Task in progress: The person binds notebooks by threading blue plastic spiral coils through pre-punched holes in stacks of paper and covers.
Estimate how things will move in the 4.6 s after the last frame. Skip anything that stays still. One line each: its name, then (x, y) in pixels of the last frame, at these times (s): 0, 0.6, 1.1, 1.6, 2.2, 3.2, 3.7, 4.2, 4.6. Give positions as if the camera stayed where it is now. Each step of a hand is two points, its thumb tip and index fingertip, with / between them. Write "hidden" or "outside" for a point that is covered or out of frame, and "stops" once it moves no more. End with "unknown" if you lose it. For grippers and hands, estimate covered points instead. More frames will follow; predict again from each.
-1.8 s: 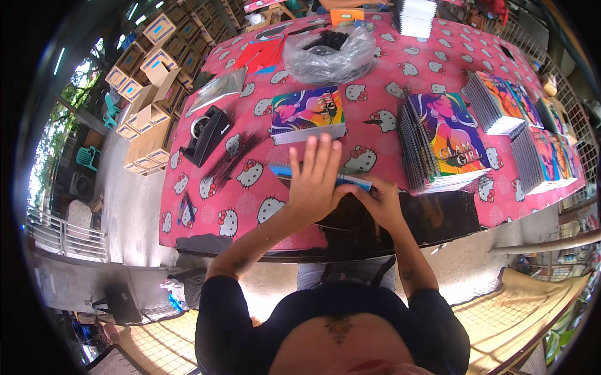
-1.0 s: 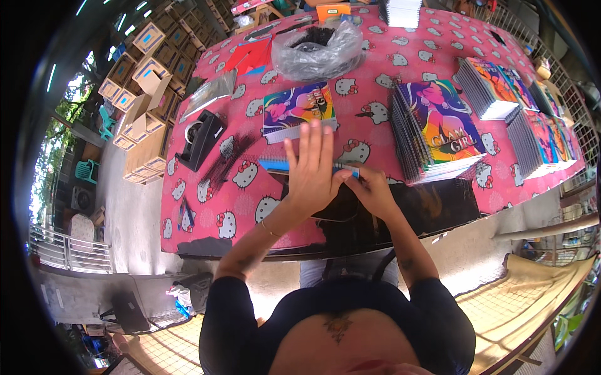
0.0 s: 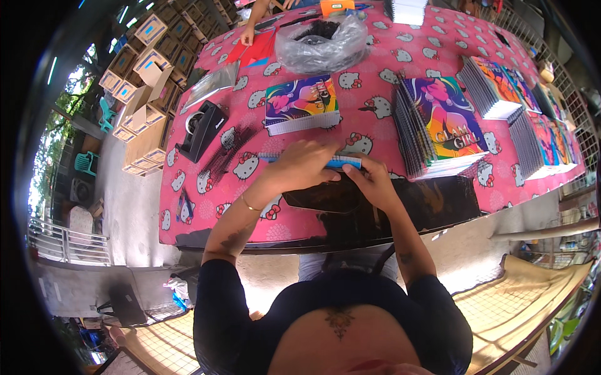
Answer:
Glam Girl notebook with blue back: (315, 164) (311, 158) (312, 158) (311, 158) (313, 158) (333, 141) (449, 115) (484, 99) (448, 123)
left hand: (341, 175)/(337, 154) (358, 181)/(342, 138) (359, 198)/(345, 155) (347, 161)/(346, 147) (345, 163)/(347, 154) (305, 124)/(312, 111) (416, 117)/(433, 114) (479, 73)/(469, 23) (463, 104)/(455, 73)
right hand: (346, 169)/(345, 160) (355, 165)/(357, 155) (359, 168)/(361, 153) (356, 168)/(358, 151) (357, 158)/(360, 156) (490, 150)/(497, 141) (474, 152)/(482, 140) (493, 135)/(505, 118) (484, 161)/(502, 153)

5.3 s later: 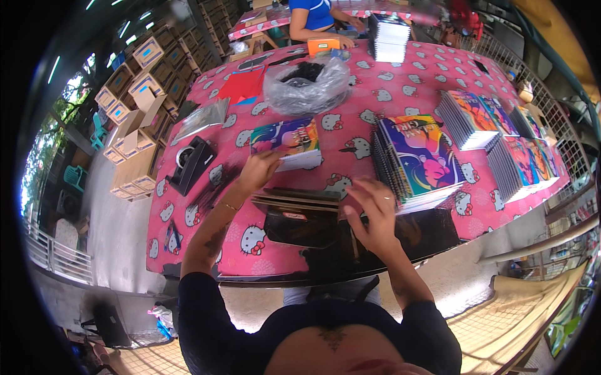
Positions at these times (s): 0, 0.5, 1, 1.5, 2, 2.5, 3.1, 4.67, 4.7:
Glam Girl notebook with blue back: (285, 137) (329, 183) (298, 198) (323, 202) (317, 203) (315, 203) (317, 202) (321, 207) (326, 208)
thin spiral binding coil: hidden hidden hidden (216, 182) (242, 203) (240, 210) (254, 202) (294, 203) (298, 205)
left hand: (278, 162)/(281, 155) (310, 182)/(316, 166) (268, 201)/(258, 185) (232, 179)/(226, 176) (260, 201)/(256, 190) (266, 211)/(263, 207) (290, 207)/(276, 183) (330, 233)/(322, 199) (328, 214)/(315, 177)
right hand: (348, 210)/(352, 187) (343, 207)/(345, 196) (327, 212)/(339, 185) (349, 210)/(357, 188) (284, 204)/(283, 197) (283, 201)/(282, 197) (301, 201)/(298, 195) (353, 211)/(356, 178) (353, 211)/(356, 180)

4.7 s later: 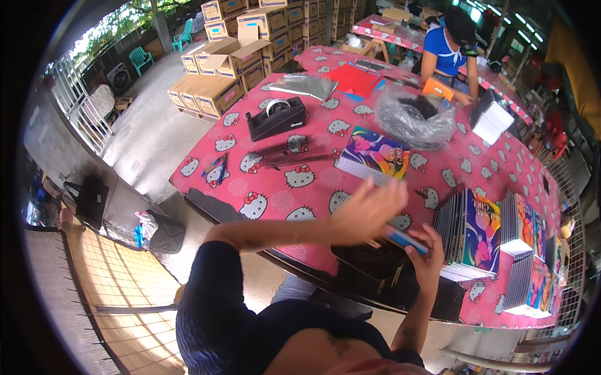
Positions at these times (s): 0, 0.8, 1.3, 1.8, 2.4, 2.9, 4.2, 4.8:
Glam Girl notebook with blue back: (390, 232) (372, 216) (368, 211) (368, 212) (369, 213) (504, 206) (481, 231) (481, 231)
thin spiral binding coil: (366, 216) (362, 201) (365, 200) (368, 204) (368, 207) hidden hidden hidden
left hand: (384, 238)/(398, 202) (387, 236)/(401, 201) (387, 251)/(406, 218) (394, 232)/(392, 225) (391, 232)/(400, 225) (463, 200)/(480, 198) (367, 168)/(371, 161) (368, 163)/(372, 158)
right hand: (407, 248)/(424, 224) (393, 237)/(393, 226) (386, 238)/(391, 222) (404, 237)/(402, 232) (395, 238)/(404, 230) (492, 268)/(499, 263) (404, 245)/(405, 236) (399, 242)/(400, 234)

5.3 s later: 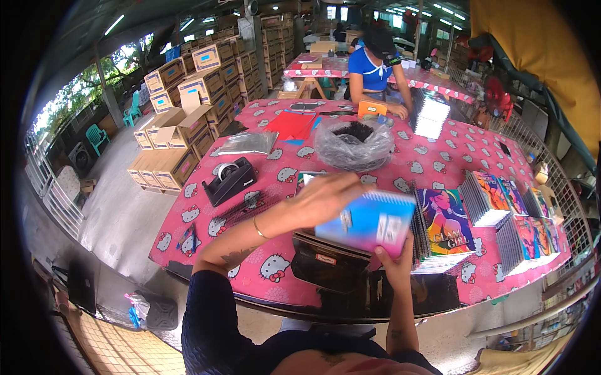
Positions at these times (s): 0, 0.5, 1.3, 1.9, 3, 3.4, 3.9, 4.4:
Glam Girl notebook with blue back: (366, 219) (369, 232) (339, 245) (345, 251) (345, 244) (343, 245) (348, 244) (349, 244)
thin spiral binding coil: hidden hidden hidden (247, 207) (279, 234) (281, 232) (295, 233) (312, 235)
left hand: (348, 201)/(369, 186) (354, 226)/(380, 212) (334, 253)/(345, 234) (259, 214)/(259, 206) (301, 244)/(303, 231) (307, 243)/(308, 230) (324, 252)/(306, 220) (326, 261)/(323, 228)
right hand: (377, 249)/(395, 228) (375, 254)/(377, 247) (360, 264)/(370, 246) (364, 261)/(371, 252) (315, 240)/(316, 234) (328, 242)/(329, 235) (331, 244)/(328, 237) (343, 250)/(340, 240)

